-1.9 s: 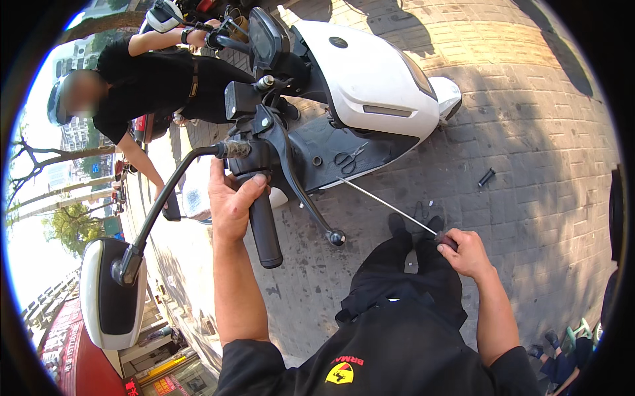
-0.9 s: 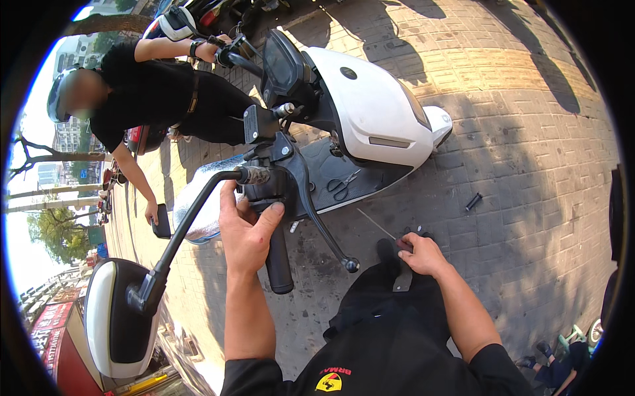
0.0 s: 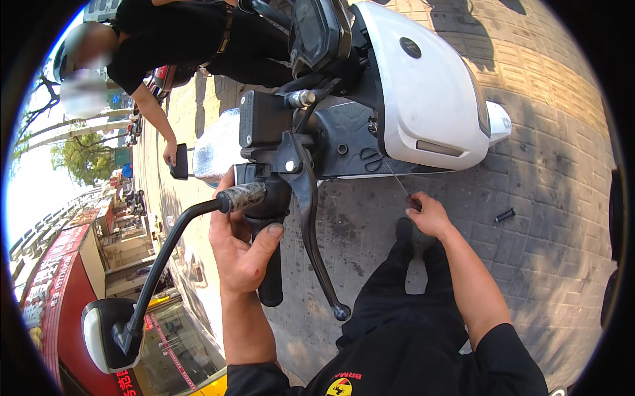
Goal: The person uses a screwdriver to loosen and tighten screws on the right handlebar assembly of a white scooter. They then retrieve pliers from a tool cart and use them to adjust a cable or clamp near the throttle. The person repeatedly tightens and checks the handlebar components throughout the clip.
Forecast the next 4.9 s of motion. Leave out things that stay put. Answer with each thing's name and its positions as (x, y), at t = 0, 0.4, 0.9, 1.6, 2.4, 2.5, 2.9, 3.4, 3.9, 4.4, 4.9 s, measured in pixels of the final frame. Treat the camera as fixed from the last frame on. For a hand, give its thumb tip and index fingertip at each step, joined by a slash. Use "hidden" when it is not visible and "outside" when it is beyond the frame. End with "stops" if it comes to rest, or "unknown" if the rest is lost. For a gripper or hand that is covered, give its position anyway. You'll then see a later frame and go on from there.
long screwdriver with dark red handle: (403, 188) (404, 184) (402, 182) (407, 218) (397, 224) (398, 224) (404, 226) (400, 200) (403, 160) (411, 157) (394, 147)
black throttle grip: (269, 263) (270, 262) (267, 263) (272, 279) (269, 273) stops
left hand: (277, 227)/(233, 174) (277, 227)/(230, 174) (262, 231)/(218, 174) (279, 236)/(233, 159) (235, 210)/(275, 179) (235, 207)/(274, 178) (235, 206)/(271, 180) (217, 199)/(259, 174) (311, 252)/(317, 239) (335, 256)/(334, 246) (335, 258)/(336, 240)
right hand: (409, 211)/(413, 199) (406, 204)/(410, 191) (401, 201)/(404, 189) (406, 233)/(411, 221) (394, 236)/(401, 223) (395, 237)/(403, 225) (400, 240)/(408, 227) (396, 219)/(403, 208) (398, 171)/(401, 160) (408, 174)/(409, 156) (409, 219)/(413, 207)

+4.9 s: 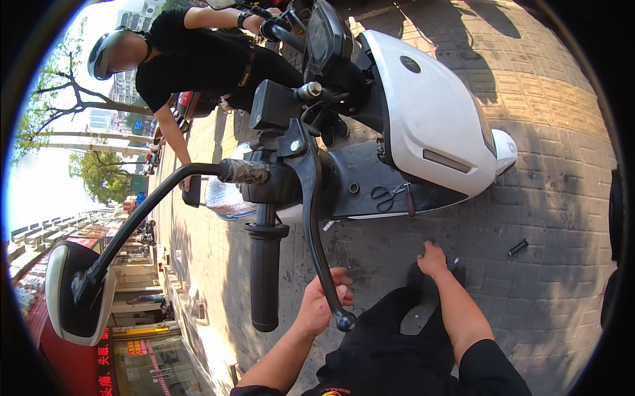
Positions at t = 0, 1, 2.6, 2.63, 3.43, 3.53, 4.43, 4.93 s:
left hand: (341, 287)/(344, 270) (271, 287)/(278, 277) (288, 273)/(295, 270) (287, 273)/(293, 271) (323, 300)/(333, 294) (340, 346)/(355, 339) outside outside
right hand: (420, 256)/(425, 244) (389, 279)/(396, 276) (363, 235)/(370, 237) (366, 230)/(373, 231) (335, 367)/(339, 365) (325, 380)/(327, 377) (270, 381)/(269, 379) outside

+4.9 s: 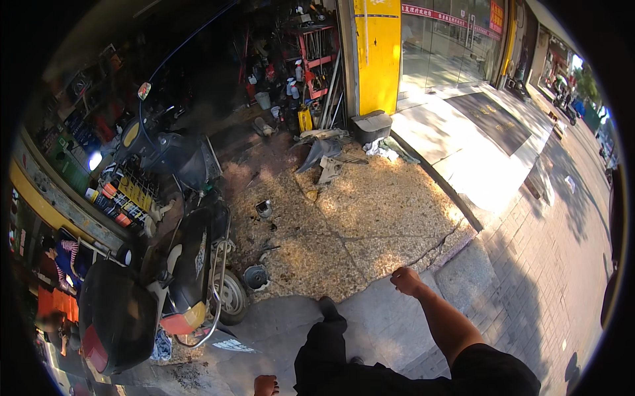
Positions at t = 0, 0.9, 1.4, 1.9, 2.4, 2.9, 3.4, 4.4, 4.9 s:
left hand: (275, 378)/(275, 380) (247, 200)/(248, 202) (227, 132)/(224, 131) (237, 98)/(236, 103) (274, 50)/(275, 48) (284, 34)/(283, 29) (284, 28)/(284, 24) stops
right hand: (393, 282)/(394, 282) (344, 141)/(347, 143) (306, 70)/(309, 71) (301, 39)/(302, 34) (301, 41)/(302, 38) (303, 41)/(302, 38) (303, 34)/(302, 31) (309, 29)/(312, 29) (305, 33)/(308, 34)

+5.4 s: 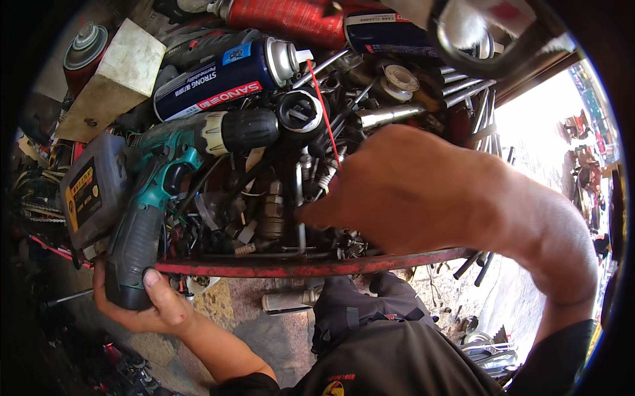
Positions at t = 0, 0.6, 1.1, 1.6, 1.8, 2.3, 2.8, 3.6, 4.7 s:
teal and black cordless drill: (164, 170) (163, 172) (171, 166) (169, 164) (162, 178) (164, 183) (159, 183) (149, 178) (297, 160)
L-shaped metal hex key: (300, 208) (346, 232) (375, 188) (387, 162) (358, 189) (261, 221) (315, 225) hidden hidden
left hand: (143, 269)/(99, 260) (143, 271)/(97, 262) (142, 275)/(97, 265) (144, 274)/(97, 266) (150, 273)/(97, 266) (155, 276)/(97, 267) (157, 275)/(97, 268) (140, 258)/(92, 260) (285, 232)/(283, 220)
right hand: (362, 216)/(339, 211) (420, 200)/(386, 190) (420, 192)/(428, 162) (401, 199)/(404, 177) (398, 208)/(392, 186) (293, 234)/(282, 222) (362, 229)/(348, 215) (206, 220)/(204, 213) (390, 215)/(386, 211)

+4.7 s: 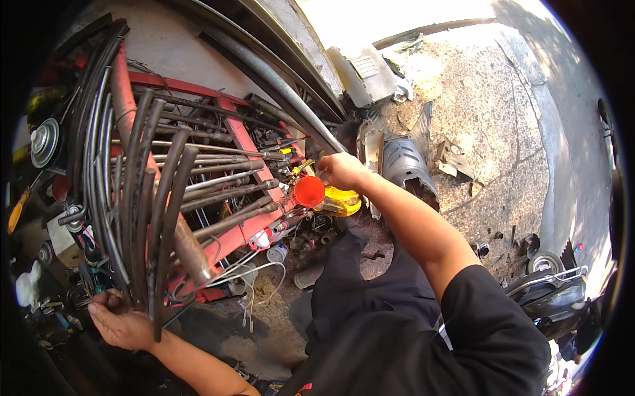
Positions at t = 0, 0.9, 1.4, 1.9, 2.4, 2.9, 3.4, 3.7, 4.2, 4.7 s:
pliers with yellow and black handles: (310, 166) (360, 163) (574, 234) (550, 287) (584, 224) (600, 214) (608, 207) hidden hidden hidden
left hand: (88, 304)/(103, 291) (87, 290)/(104, 286) (113, 368)/(137, 310) (584, 159)/(582, 153) (602, 132)/(602, 134) unknown
right hand: (326, 174)/(322, 169) (362, 179)/(366, 166) (574, 247)/(571, 225) (546, 285)/(547, 282) (583, 224)/(580, 222) (576, 233)/(572, 239) (608, 202)/(606, 205) (600, 193)/(598, 197) unknown

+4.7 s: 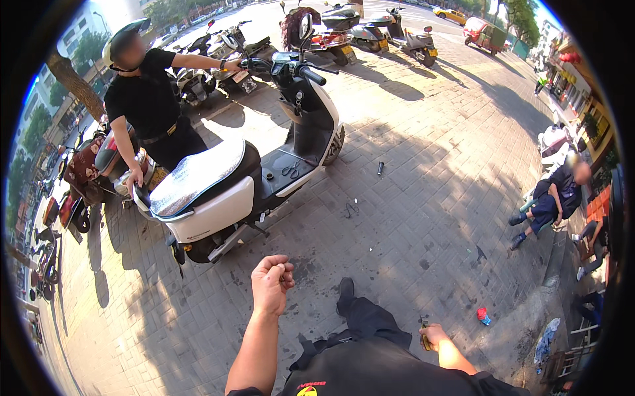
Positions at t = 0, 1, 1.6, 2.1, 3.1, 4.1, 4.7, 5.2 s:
pliers with yellow and black handles: (426, 335) (328, 118) (311, 104) (301, 97) (303, 94) (301, 97) (302, 99) (300, 104)
left hand: (281, 264)/(285, 257) (318, 85)/(320, 89) (300, 89)/(301, 91) (293, 77)/(296, 84) (297, 72)/(305, 79) stops
right hand: (418, 331)/(420, 331) (320, 123)/(326, 119) (302, 111)/(309, 108) (291, 102)/(301, 101) (298, 101)/(301, 100) (293, 103)/(297, 103) (291, 102)/(296, 107) (289, 106)/(292, 110)

